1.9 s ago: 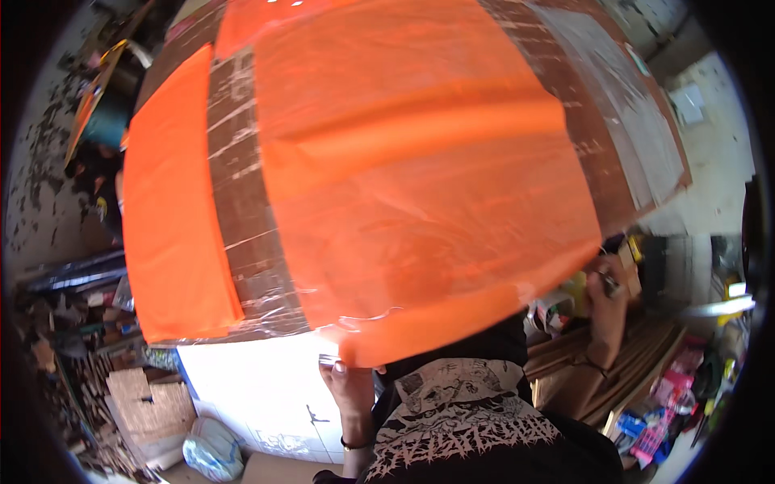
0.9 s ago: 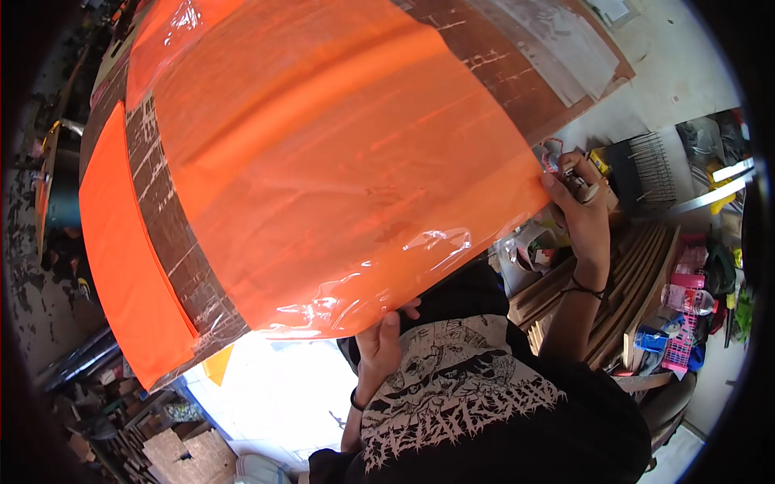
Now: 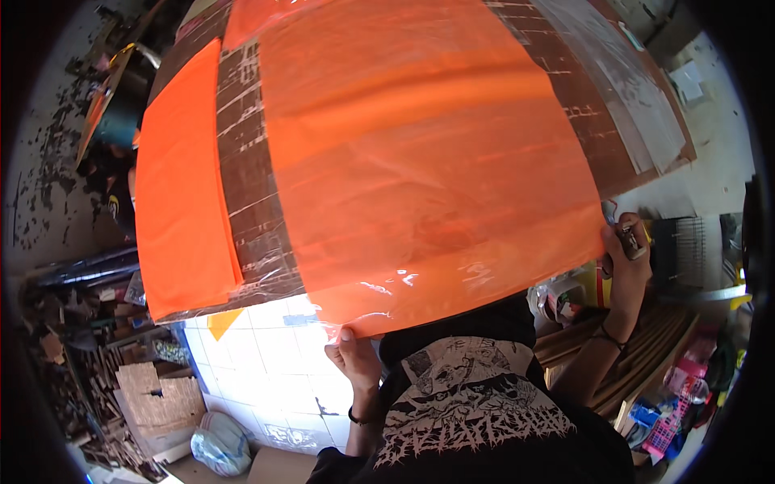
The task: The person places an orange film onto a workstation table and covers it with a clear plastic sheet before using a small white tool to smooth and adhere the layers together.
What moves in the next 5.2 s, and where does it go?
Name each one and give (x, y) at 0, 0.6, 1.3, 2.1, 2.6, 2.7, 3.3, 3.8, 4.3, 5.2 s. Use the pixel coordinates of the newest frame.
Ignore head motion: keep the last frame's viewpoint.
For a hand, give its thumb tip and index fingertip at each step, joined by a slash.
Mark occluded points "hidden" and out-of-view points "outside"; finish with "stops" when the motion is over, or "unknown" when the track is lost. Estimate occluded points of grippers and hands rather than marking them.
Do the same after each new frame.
orange sheet with clear plastic cover: (418, 133) (430, 143) (413, 157) (412, 113) (439, 92) (446, 90) (420, 32) (416, 54) (433, 77) (455, 108)
small white and metal stapler: (630, 241) (625, 241) (632, 231) (632, 202) (648, 198) (654, 194) (634, 190) (620, 144) (626, 187) (637, 216)
left hand: (341, 325)/(360, 314) (484, 313)/(495, 297) (459, 313)/(476, 303) (212, 271)/(270, 225) (245, 67)/(294, 84) (260, 51)/(295, 68) outside (274, 29)/(262, 21) (384, 293)/(351, 197) (468, 246)/(495, 260)
right hand: (608, 223)/(618, 223) (605, 225)/(615, 225) (612, 214)/(619, 218) (607, 188)/(617, 189) (617, 184)/(635, 182) (624, 183)/(641, 180) (603, 176)/(619, 175) (590, 130)/(600, 131) (593, 183)/(605, 176) (611, 199)/(620, 192)

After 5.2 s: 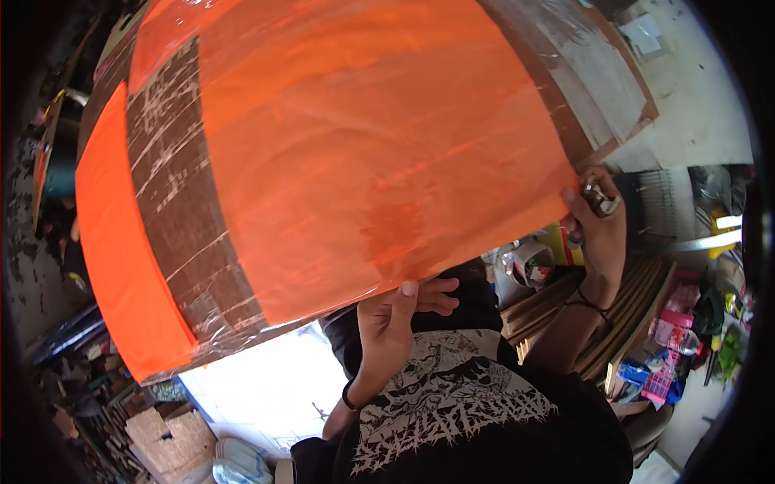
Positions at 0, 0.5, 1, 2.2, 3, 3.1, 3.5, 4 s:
orange sheet with clear plastic cover: (369, 115) (379, 123) (379, 150) (371, 160) (367, 159) (367, 159) (368, 156) (367, 152)
small white and metal stapler: (598, 200) (539, 257) (473, 300) (462, 302) stops
left hand: (403, 276)/(439, 277) (419, 266)/(455, 266) (410, 275)/(430, 297) (422, 273)/(446, 278) stops
right hand: (567, 184)/(577, 174) (552, 237)/(531, 243) (484, 297)/(459, 291) (467, 278)/(446, 266) (461, 276)/(448, 267) (461, 277)/(448, 267) (459, 275)/(447, 264) (456, 272)/(443, 258)

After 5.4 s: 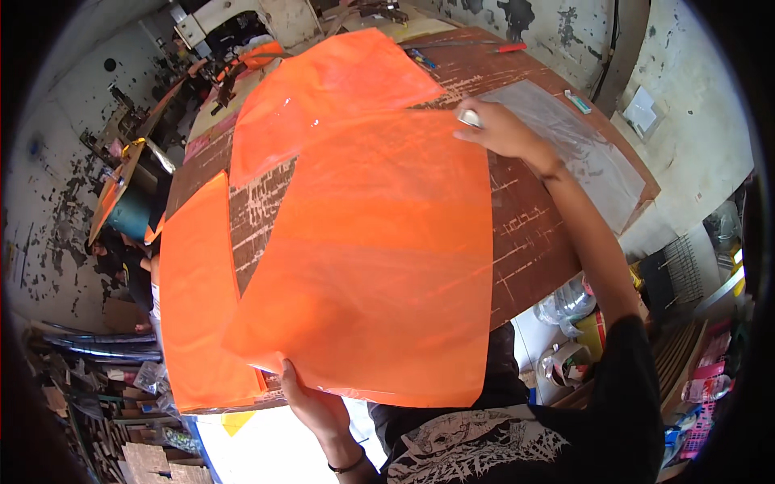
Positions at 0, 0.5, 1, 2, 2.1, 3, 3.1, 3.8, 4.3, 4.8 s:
orange sheet with clear plastic cover: (387, 242) (364, 244) (415, 221) (441, 260) (439, 265) (437, 275) stops
small white and metal stapler: (470, 117) (443, 114) (602, 119) (479, 393) (471, 393) (464, 387) stops
left hand: (281, 361)/(292, 335) (284, 360)/(293, 341) (282, 310)/(299, 282) (390, 393)/(383, 391) (401, 386)/(412, 380) (433, 366)/(448, 371) (434, 366)/(449, 370) (440, 367)/(453, 364) stops
right hand: (458, 131)/(466, 116) (440, 126)/(440, 107) (586, 117)/(592, 104) (478, 385)/(470, 380) (472, 387)/(462, 376) (467, 369)/(455, 371) (465, 367)/(454, 369) (456, 366)/(449, 360) stops

